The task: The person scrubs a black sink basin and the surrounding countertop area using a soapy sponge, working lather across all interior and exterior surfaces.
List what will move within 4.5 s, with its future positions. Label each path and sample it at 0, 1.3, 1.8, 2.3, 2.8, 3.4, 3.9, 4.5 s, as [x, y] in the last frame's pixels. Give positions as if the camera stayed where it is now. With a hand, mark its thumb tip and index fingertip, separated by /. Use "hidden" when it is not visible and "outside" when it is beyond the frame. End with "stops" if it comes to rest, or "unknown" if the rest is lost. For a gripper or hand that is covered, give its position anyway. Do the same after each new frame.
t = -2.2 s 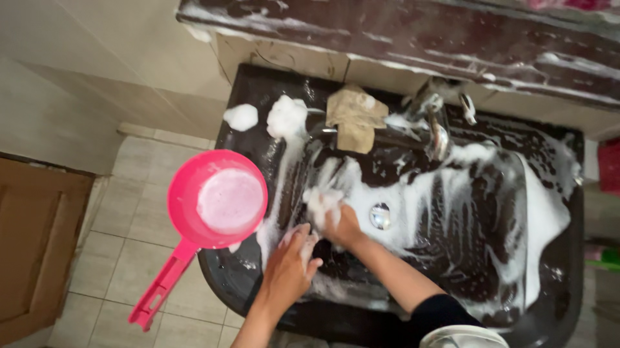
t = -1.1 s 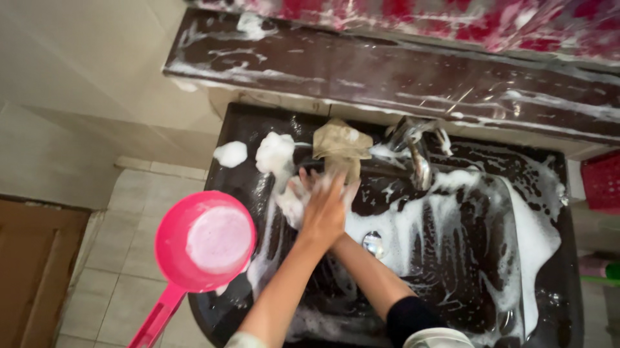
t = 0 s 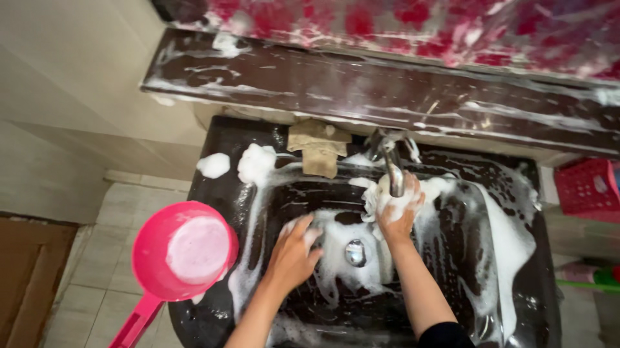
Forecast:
soapy white sponge: [390, 196] [295, 249] [301, 239] [304, 281] [315, 207] [326, 295] [305, 244] [317, 219]
left hand: [320, 248]/[319, 229] [290, 290]/[284, 263] [296, 277]/[293, 237] [277, 293]/[284, 276] [309, 221]/[308, 220] [303, 305]/[306, 297] [302, 273]/[298, 258] [312, 249]/[311, 233]
right hand: [380, 191]/[399, 172] [285, 259]/[281, 240] [288, 247]/[287, 232] [304, 298]/[294, 288] [315, 227]/[316, 217] [322, 309]/[331, 282] [304, 283]/[294, 257] [310, 264]/[307, 234]

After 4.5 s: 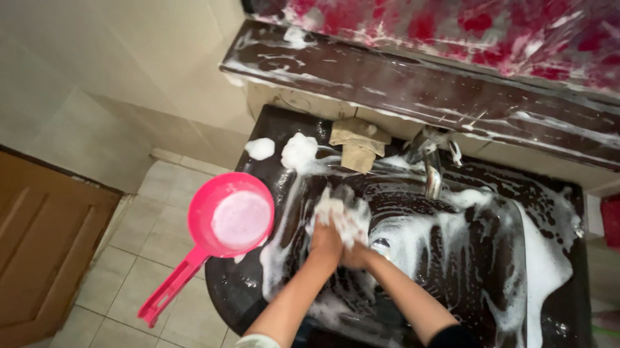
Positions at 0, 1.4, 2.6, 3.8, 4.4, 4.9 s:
soapy white sponge: [342, 216] [216, 226] [216, 202] [329, 233] [344, 210] [341, 284]
left hand: [334, 243]/[334, 228] [213, 251]/[193, 212] [220, 218]/[220, 187] [323, 248]/[332, 224] [334, 230]/[332, 209] [328, 302]/[321, 287]
right hand: [330, 258]/[329, 229] [234, 248]/[212, 223] [218, 220]/[200, 189] [324, 263]/[322, 245] [335, 244]/[338, 229] [344, 304]/[342, 276]

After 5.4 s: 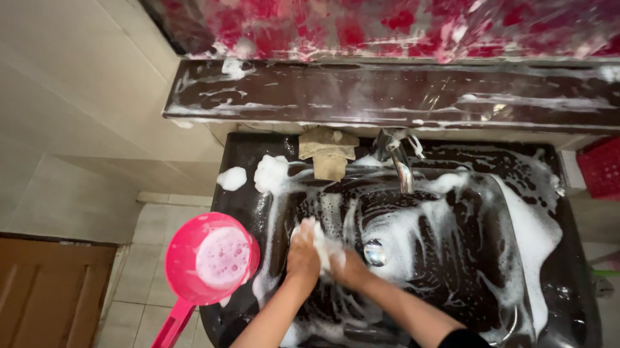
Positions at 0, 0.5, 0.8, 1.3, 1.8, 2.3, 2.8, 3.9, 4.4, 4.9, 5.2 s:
soapy white sponge: [319, 243] [324, 214] [332, 259] [342, 305] [324, 234] [328, 215] [330, 290] [335, 213] [336, 254] [342, 298] [335, 297]
left hand: [311, 253]/[311, 231] [318, 234]/[318, 214] [318, 279]/[323, 252] [318, 326]/[320, 294] [321, 255]/[322, 228] [331, 253]/[329, 209] [342, 309]/[330, 286] [333, 230]/[331, 200] [339, 281]/[339, 253] [333, 302]/[331, 277] [316, 288]/[325, 276]
right hand: [324, 264]/[321, 245] [332, 234]/[328, 218] [339, 274]/[338, 257] [344, 329]/[336, 289] [322, 274]/[321, 263] [326, 255]/[330, 240] [339, 318]/[339, 297] [333, 232]/[335, 203] [335, 291]/[341, 276] [331, 307]/[332, 288] [340, 303]/[338, 279]

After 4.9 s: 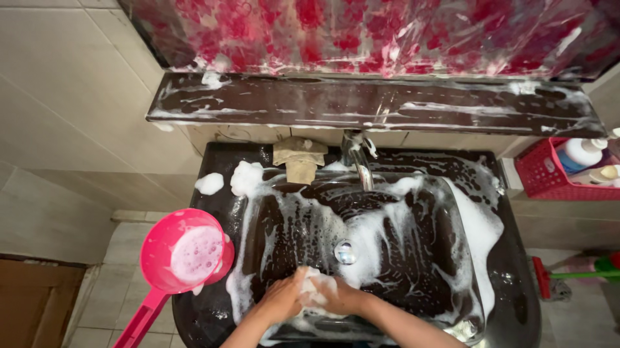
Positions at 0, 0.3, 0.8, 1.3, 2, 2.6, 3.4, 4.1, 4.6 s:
soapy white sponge: [315, 290] [309, 289] [298, 269] [309, 217] [311, 269] [298, 285] [308, 212] [308, 278] [307, 287]
left hand: [307, 294]/[305, 271] [292, 282]/[300, 272] [300, 285]/[300, 253] [298, 232]/[307, 205] [311, 286]/[315, 256] [279, 294]/[299, 264] [292, 228]/[305, 201] [312, 286]/[307, 265] [305, 291]/[302, 268]
right hand: [304, 297]/[307, 283] [312, 292]/[312, 274] [301, 300]/[291, 275] [309, 238]/[309, 212] [321, 297]/[327, 291] [303, 290]/[302, 275] [310, 234]/[306, 213] [323, 297]/[319, 283] [311, 304]/[299, 271]

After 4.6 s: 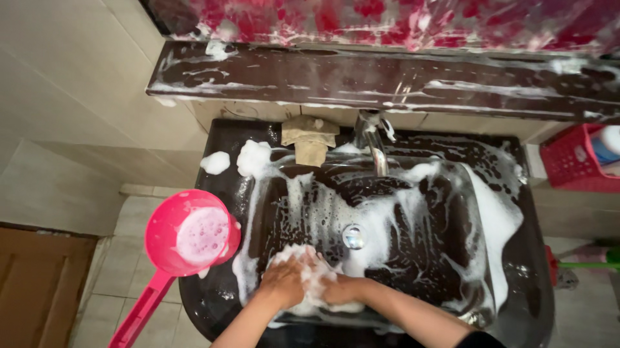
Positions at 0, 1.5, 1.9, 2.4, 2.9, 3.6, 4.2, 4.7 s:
soapy white sponge: [309, 277] [304, 267] [298, 278] [293, 224] [303, 194] [306, 281] [308, 219] [311, 195]
left hand: [307, 281]/[304, 257] [303, 277]/[309, 254] [298, 285]/[298, 260] [285, 229]/[289, 205] [296, 206]/[300, 186] [299, 289]/[305, 268] [302, 233]/[304, 207] [302, 211]/[308, 192]
right hand: [312, 294]/[301, 260] [316, 287]/[312, 283] [310, 299]/[304, 288] [296, 255]/[287, 244] [295, 224]/[291, 214] [310, 301]/[306, 288] [307, 250]/[303, 243] [307, 221]/[310, 198]

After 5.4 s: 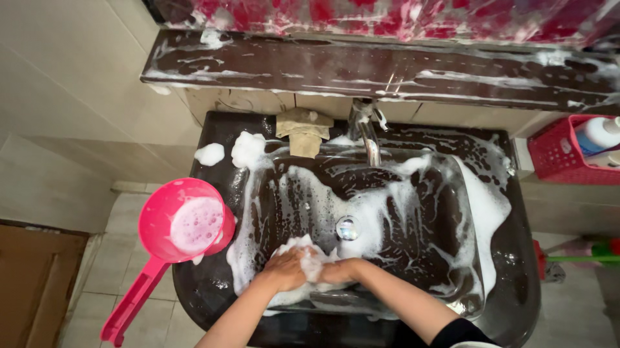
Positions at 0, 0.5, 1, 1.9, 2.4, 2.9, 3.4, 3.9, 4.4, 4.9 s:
soapy white sponge: [306, 262] [288, 259] [289, 196] [318, 266] [414, 280] [360, 279] [312, 275] [403, 278] [394, 281] [310, 275]
left hand: [301, 273]/[310, 250] [290, 267]/[290, 238] [284, 207]/[286, 180] [319, 271]/[324, 267] [404, 284]/[411, 276] [358, 283]/[356, 266] [305, 287]/[300, 254] [400, 289]/[395, 265] [390, 288]/[382, 266] [311, 286]/[304, 260]
right hand: [316, 286]/[313, 279] [295, 286]/[283, 272] [288, 225]/[282, 209] [318, 279]/[313, 272] [407, 293]/[405, 280] [360, 292]/[352, 267] [309, 296]/[302, 261] [402, 295]/[402, 275] [405, 300]/[397, 289] [309, 296]/[304, 285]

